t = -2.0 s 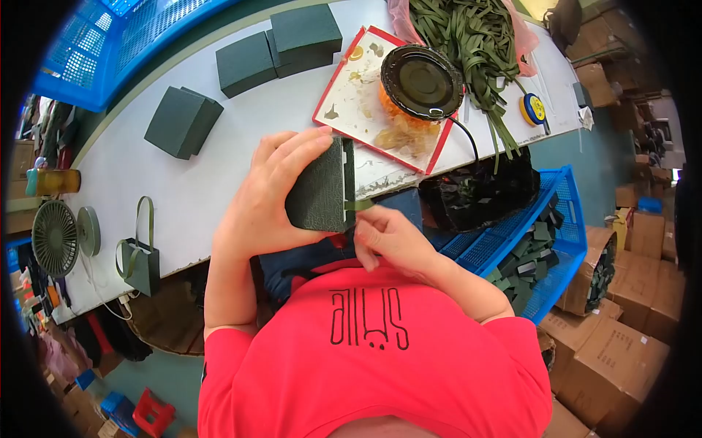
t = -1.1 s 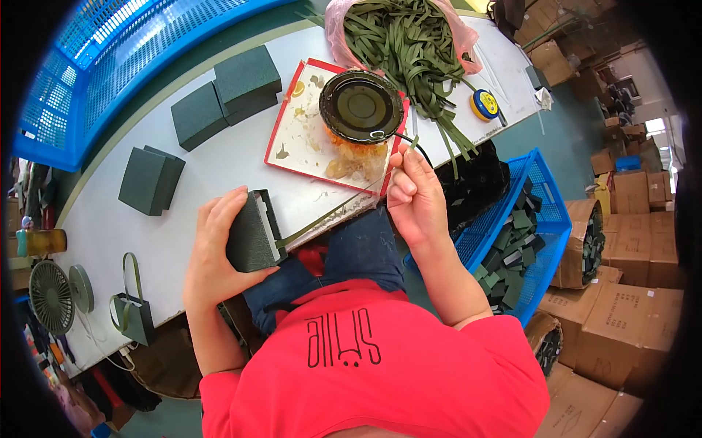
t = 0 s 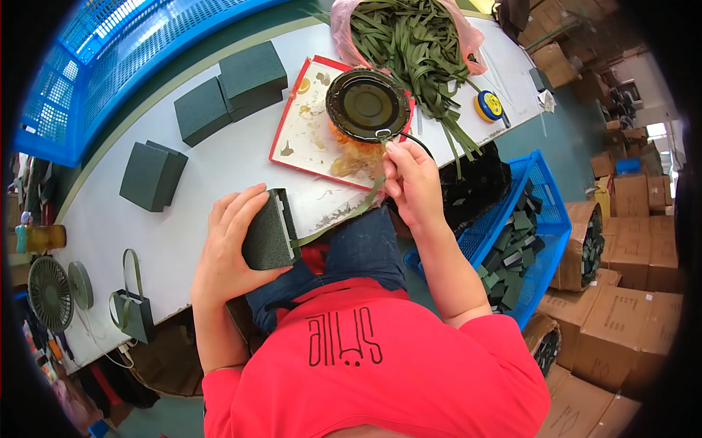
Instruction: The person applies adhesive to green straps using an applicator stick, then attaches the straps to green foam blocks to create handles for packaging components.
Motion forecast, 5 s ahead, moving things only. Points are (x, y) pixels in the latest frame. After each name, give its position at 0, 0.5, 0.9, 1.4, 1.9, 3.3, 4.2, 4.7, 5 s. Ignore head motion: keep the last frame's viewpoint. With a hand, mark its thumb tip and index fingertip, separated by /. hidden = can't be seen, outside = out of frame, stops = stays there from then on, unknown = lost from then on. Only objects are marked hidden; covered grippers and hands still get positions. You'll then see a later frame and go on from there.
dark green box: (269, 231) (285, 247) (288, 256) (283, 250) (227, 216) (208, 229) (230, 230) (231, 225) (240, 220)
green ribbon strap: (356, 209) (342, 267) (348, 274) (332, 245) (277, 170) (206, 229) (232, 229) stops
green ribbon strap: hidden hidden hidden hidden hidden (399, 185) (379, 181) (381, 183) (379, 190)
left hand: (282, 262)/(267, 196) (294, 279)/(288, 200) (293, 280)/(295, 211) (288, 276)/(289, 210) (236, 236)/(214, 182) (223, 252)/(200, 198) (247, 251)/(224, 187) (245, 249)/(213, 187) (259, 248)/(225, 181)
right hand: (392, 142)/(389, 154) (319, 217)/(324, 222) (314, 226)/(327, 233) (338, 200)/(325, 202) (440, 161)/(442, 158) (410, 178)/(408, 160) (386, 141)/(385, 155) (386, 141)/(389, 157) (386, 159)/(389, 173)

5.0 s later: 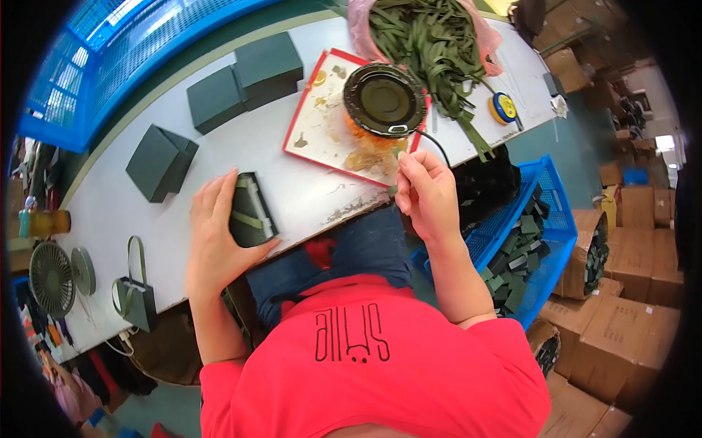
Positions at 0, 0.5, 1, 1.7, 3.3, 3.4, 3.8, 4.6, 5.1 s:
dark green box: (251, 210) (282, 233) (292, 238) (284, 223) (290, 223) (289, 223) (293, 233) (297, 248) (295, 243)
green ribbon strap: (246, 219) (271, 243) (284, 246) (275, 235) (288, 233) (287, 233) (286, 245) (289, 257) (288, 253)
green ribbon strap: (394, 186) (315, 268) (317, 249) (328, 228) (367, 203) (367, 203) (364, 249) (355, 271) (359, 251)
left hand: (268, 239)/(238, 170) (297, 265)/(291, 181) (300, 262)/(301, 190) (303, 252)/(285, 172) (299, 260)/(290, 177) (298, 260)/(289, 177) (309, 269)/(301, 183) (308, 277)/(307, 197) (306, 273)/(303, 196)
right hand: (402, 156)/(405, 170) (308, 251)/(324, 257) (309, 250)/(326, 259) (330, 230)/(311, 231) (409, 134)/(410, 145) (409, 134)/(410, 145) (370, 185)/(372, 194) (322, 218)/(331, 225) (341, 197)/(327, 209)

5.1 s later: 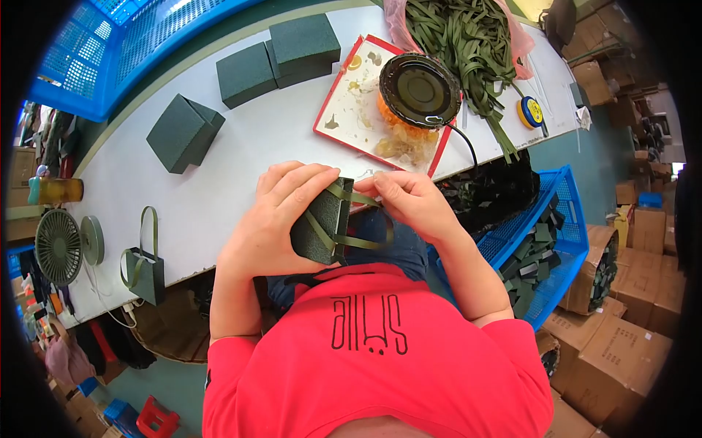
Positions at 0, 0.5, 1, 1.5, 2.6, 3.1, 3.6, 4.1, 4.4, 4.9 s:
dark green box: (322, 222) (323, 222) (336, 231) (286, 200) (131, 279) stops
dark green box: (180, 132) (180, 132) (180, 132) (180, 132) (180, 132) (192, 128) (252, 180) (234, 179) (275, 183) (295, 177)
green ribbon strap: (318, 230) (320, 229) (335, 237) (277, 210) hidden (122, 225) stops
green ribbon strap: (387, 237) (371, 222) (362, 241) (347, 201) hidden (133, 219) stops
green ribbon strap: hidden hidden hidden hidden (508, 147) (507, 146) (492, 195) (513, 224) (478, 174) (440, 152)
left hand: (329, 255)/(335, 175) (328, 253)/(337, 174) (332, 253)/(352, 183) (299, 232)/(279, 159) (158, 189)/(130, 169) (206, 158)/(172, 107) (264, 216)/(249, 155) (256, 230)/(216, 152) (282, 218)/(262, 154) (302, 208)/(284, 148)
right hand: (372, 181)/(355, 192) (393, 168)/(376, 169) (357, 195)/(363, 205) (440, 166)/(439, 162) (512, 158)/(515, 153) (520, 163)/(520, 150) (527, 210)/(529, 184) (554, 219)/(553, 220) (495, 187)/(490, 167) (448, 136)/(443, 135)

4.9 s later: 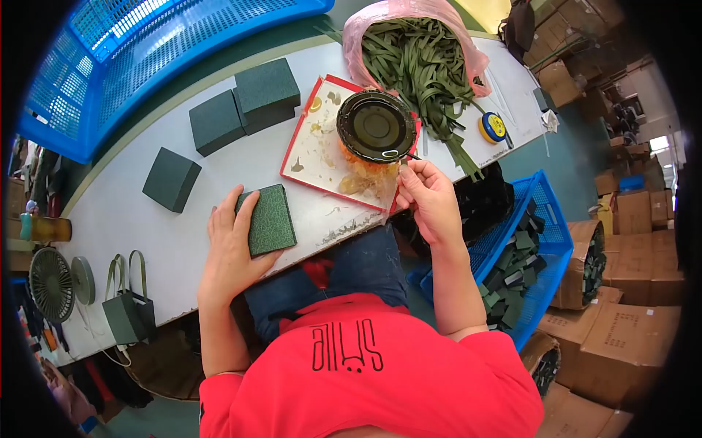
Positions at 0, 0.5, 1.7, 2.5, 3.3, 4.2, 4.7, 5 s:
dark green box: (267, 220) (266, 220) (288, 239) (299, 247) (285, 237) (284, 238) (280, 239) (284, 246)
green ribbon strap: (399, 184) (398, 186) (325, 274) (352, 287) (359, 231) (369, 228) (362, 228) (360, 253)
left hand: (276, 248)/(254, 194) (277, 248)/(254, 195) (300, 274)/(284, 198) (303, 270)/(299, 210) (296, 266)/(274, 199) (294, 270)/(275, 205) (291, 269)/(270, 206) (293, 274)/(278, 209)
right hand: (405, 168)/(401, 166) (403, 161)/(400, 167) (324, 262)/(329, 267) (319, 264)/(331, 271) (396, 208)/(378, 202) (399, 165)/(391, 173) (393, 161)/(390, 172) (373, 204)/(368, 211)

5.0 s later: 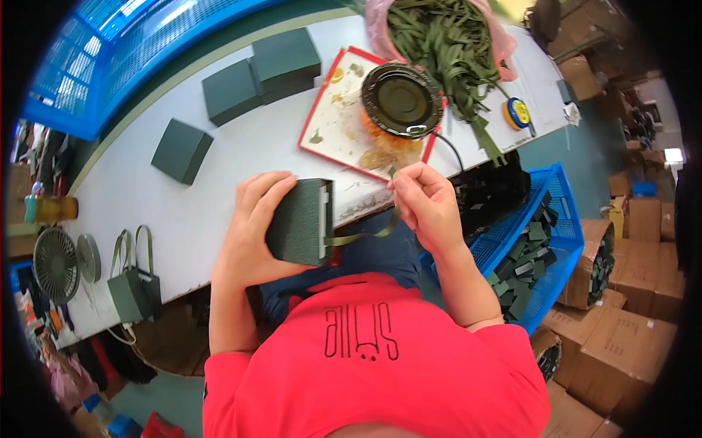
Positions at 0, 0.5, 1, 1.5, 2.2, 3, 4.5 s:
dark green box: (301, 221) (312, 234) (317, 233) (251, 192) (237, 184) (250, 198) (266, 199)
green ribbon strap: (382, 232) (371, 265) (353, 243) (309, 172) (211, 147) (251, 200) (267, 206)
green ribbon strap: hidden hidden hidden hidden hidden (459, 150) (418, 167)
left hand: (309, 251)/(296, 181) (316, 261)/(311, 187) (312, 255)/(317, 191) (263, 221)/(247, 158) (210, 188)/(199, 194) (262, 228)/(255, 175) (283, 229)/(271, 168)
right hand: (398, 181)/(392, 188) (344, 209)/(350, 219) (345, 213)/(346, 219) (437, 172)/(436, 170) (466, 119)/(471, 121) (461, 156)/(458, 151) (423, 153)/(421, 163)

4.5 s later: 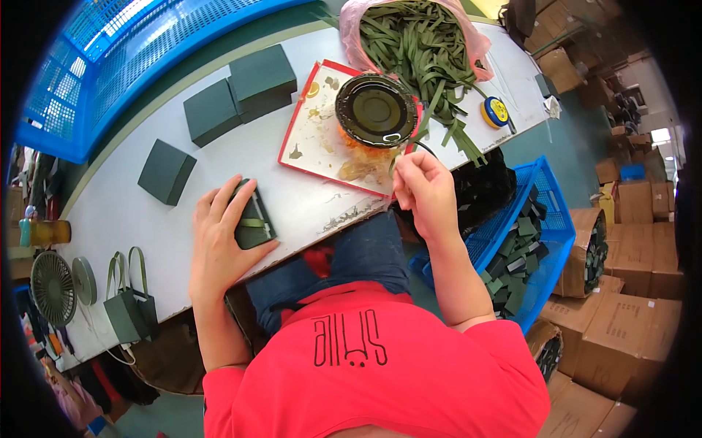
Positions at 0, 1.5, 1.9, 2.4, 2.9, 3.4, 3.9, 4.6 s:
dark green box: (250, 216) (284, 236) (289, 229) (258, 232) (271, 231) (277, 231) (278, 240) (290, 260)
green ribbon strap: (251, 222) (290, 250) (291, 245) (253, 248) (268, 246) (274, 245) (276, 255) (293, 271)
green ribbon strap: (395, 175) (349, 212) (334, 213) (354, 216) (347, 210) (346, 209) (331, 259) (322, 266)
left hand: (268, 244)/(253, 185) (294, 261)/(290, 196) (309, 256)/(289, 186) (278, 264)/(251, 193) (289, 264)/(270, 195) (292, 265)/(277, 194) (298, 273)/(278, 194) (298, 282)/(301, 214)
right hand: (398, 161)/(397, 171) (309, 248)/(316, 258) (318, 255)/(304, 257) (414, 185)/(396, 172) (399, 156)/(391, 163) (392, 145)/(393, 158) (351, 210)/(354, 216) (309, 227)/(319, 239)

